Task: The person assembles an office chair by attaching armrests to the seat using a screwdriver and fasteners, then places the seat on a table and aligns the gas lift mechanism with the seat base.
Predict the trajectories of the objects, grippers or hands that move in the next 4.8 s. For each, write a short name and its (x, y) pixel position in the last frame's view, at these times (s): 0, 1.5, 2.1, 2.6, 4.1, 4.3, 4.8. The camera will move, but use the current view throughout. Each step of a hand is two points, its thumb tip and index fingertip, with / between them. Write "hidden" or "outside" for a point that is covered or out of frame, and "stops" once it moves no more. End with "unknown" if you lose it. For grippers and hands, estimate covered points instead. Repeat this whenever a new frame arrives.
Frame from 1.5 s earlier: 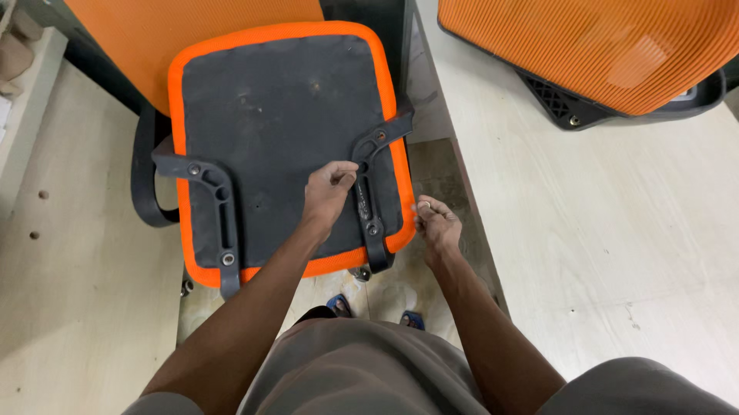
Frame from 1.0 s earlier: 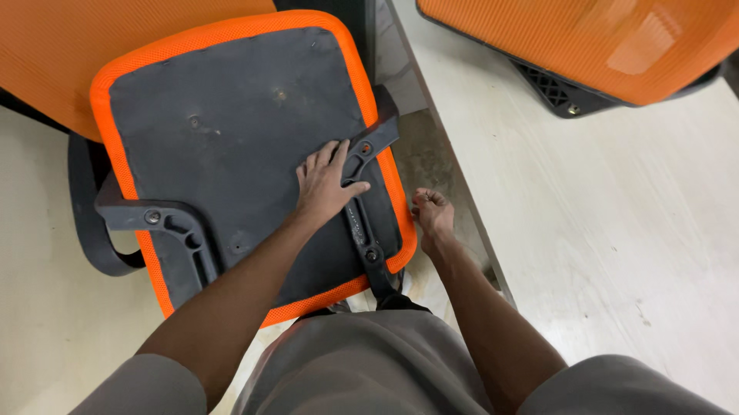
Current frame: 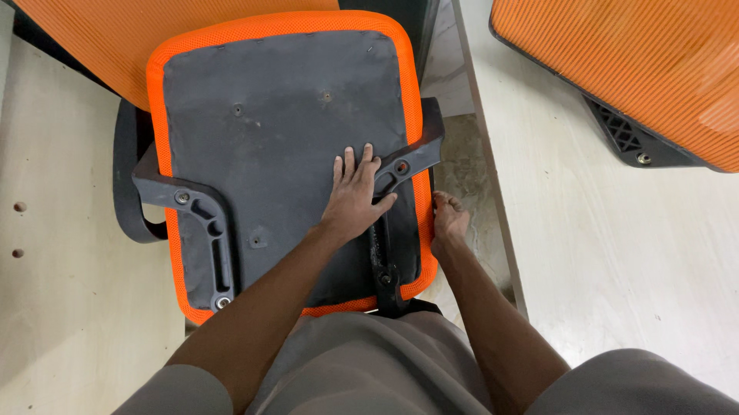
right hand: (439, 193)/(433, 192) (405, 166)/(410, 169) (396, 168)/(414, 174) (403, 170)/(404, 165) (416, 179)/(409, 170) (411, 177)/(409, 171) (406, 174)/(408, 170)

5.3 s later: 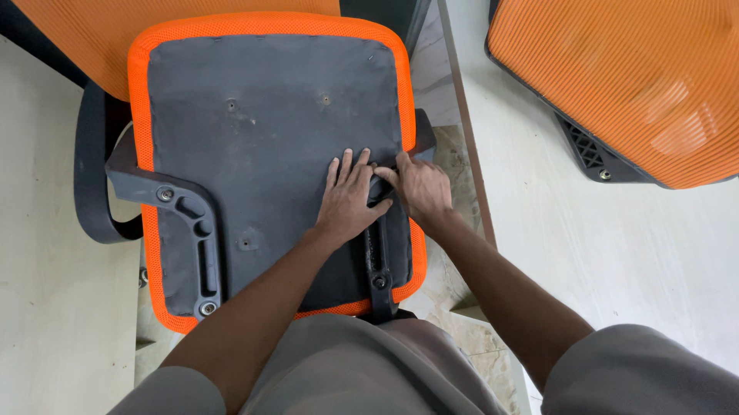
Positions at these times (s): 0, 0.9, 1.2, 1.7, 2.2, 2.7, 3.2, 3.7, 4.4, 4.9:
right hand: (381, 174)/(405, 175) (385, 168)/(405, 171) (406, 183)/(400, 174) (381, 167)/(400, 171) (395, 179)/(401, 176) (388, 172)/(405, 176) (392, 179)/(405, 178) (391, 180)/(406, 174) (409, 186)/(405, 179) (393, 176)/(405, 171)

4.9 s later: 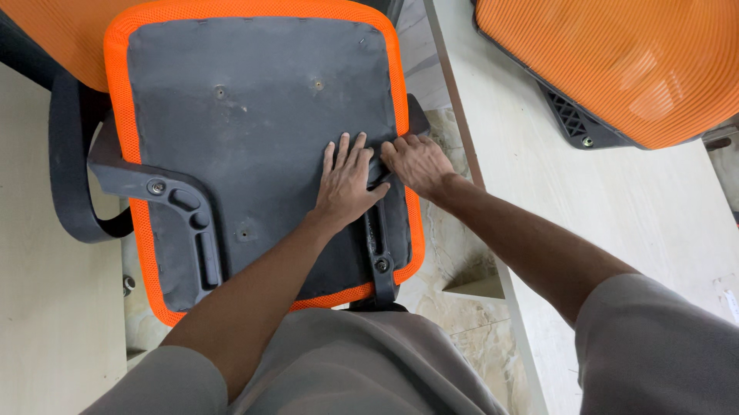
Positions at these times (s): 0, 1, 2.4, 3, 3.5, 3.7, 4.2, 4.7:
right hand: (385, 158)/(396, 153) (386, 156)/(409, 175) (389, 162)/(401, 157) (387, 163)/(393, 147) (382, 152)/(402, 163) (381, 160)/(405, 164) (384, 158)/(400, 160) (395, 163)/(399, 159)

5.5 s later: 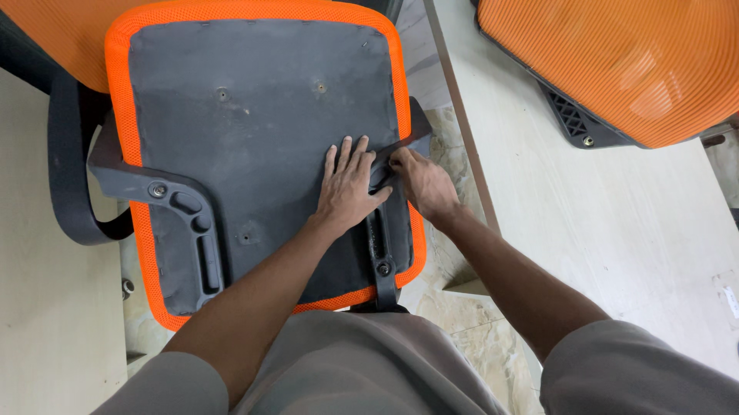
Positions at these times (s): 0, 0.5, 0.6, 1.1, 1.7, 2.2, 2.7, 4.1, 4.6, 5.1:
right hand: (396, 166)/(399, 161) (385, 166)/(407, 165) (389, 168)/(396, 153) (382, 161)/(400, 157) (402, 171)/(401, 164) (385, 156)/(401, 173) (409, 172)/(397, 156) (387, 158)/(399, 159) (395, 162)/(407, 174) (420, 204)/(423, 211)

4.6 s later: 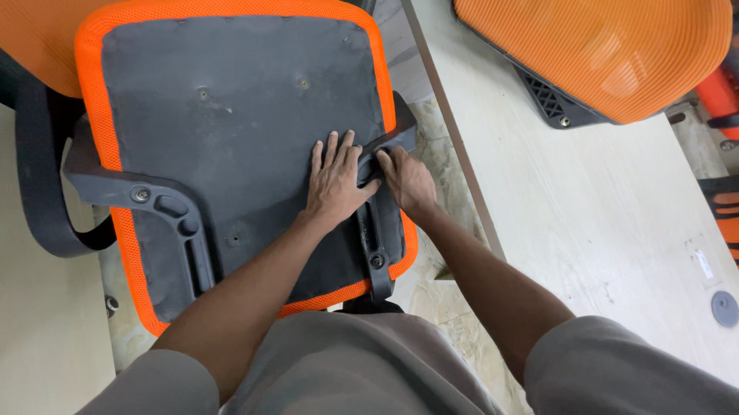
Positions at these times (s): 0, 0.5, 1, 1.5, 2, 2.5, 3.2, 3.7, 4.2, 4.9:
black-handled screwdriver: hidden hidden hidden outside outside outside (612, 402) (495, 301) (512, 202) (503, 154)
left hand: (376, 184)/(358, 147) (380, 186)/(361, 147) (422, 212)/(423, 204) (540, 320)/(543, 316) outside outside (619, 370)/(597, 365) (464, 255)/(464, 265) (391, 201)/(379, 192) (398, 190)/(384, 155)
right hand: (381, 154)/(394, 166) (408, 194)/(412, 201) (448, 221)/(445, 227) (573, 317)/(555, 314) outside outside outside (523, 351)/(531, 328) (505, 199)/(508, 190) (494, 162)/(497, 147)

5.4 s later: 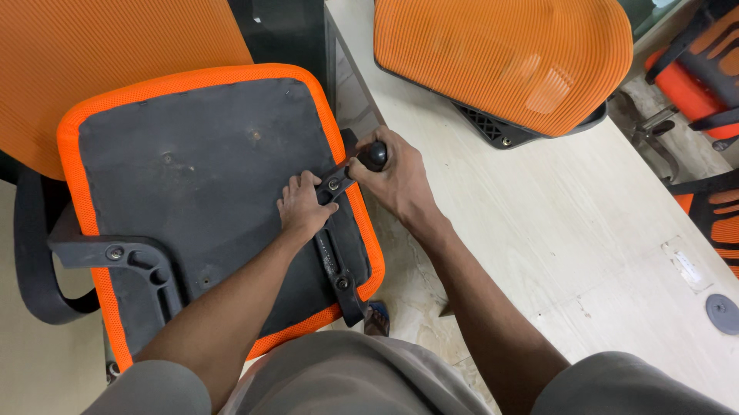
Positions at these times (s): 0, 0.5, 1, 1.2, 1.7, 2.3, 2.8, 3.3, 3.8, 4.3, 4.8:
black-handled screwdriver: (368, 158) (366, 157) (364, 157) (363, 158) (355, 155) (337, 142) (330, 147) (343, 146) (345, 142) (334, 149) (344, 143)
right hand: (354, 166)/(364, 156) (352, 168)/(362, 154) (349, 167)/(358, 154) (348, 170)/(356, 155) (332, 163)/(351, 135) (316, 138)/(335, 121) (316, 154)/(328, 126) (326, 149)/(355, 141) (320, 145)/(357, 131) (316, 141)/(315, 110) (331, 136)/(360, 138)

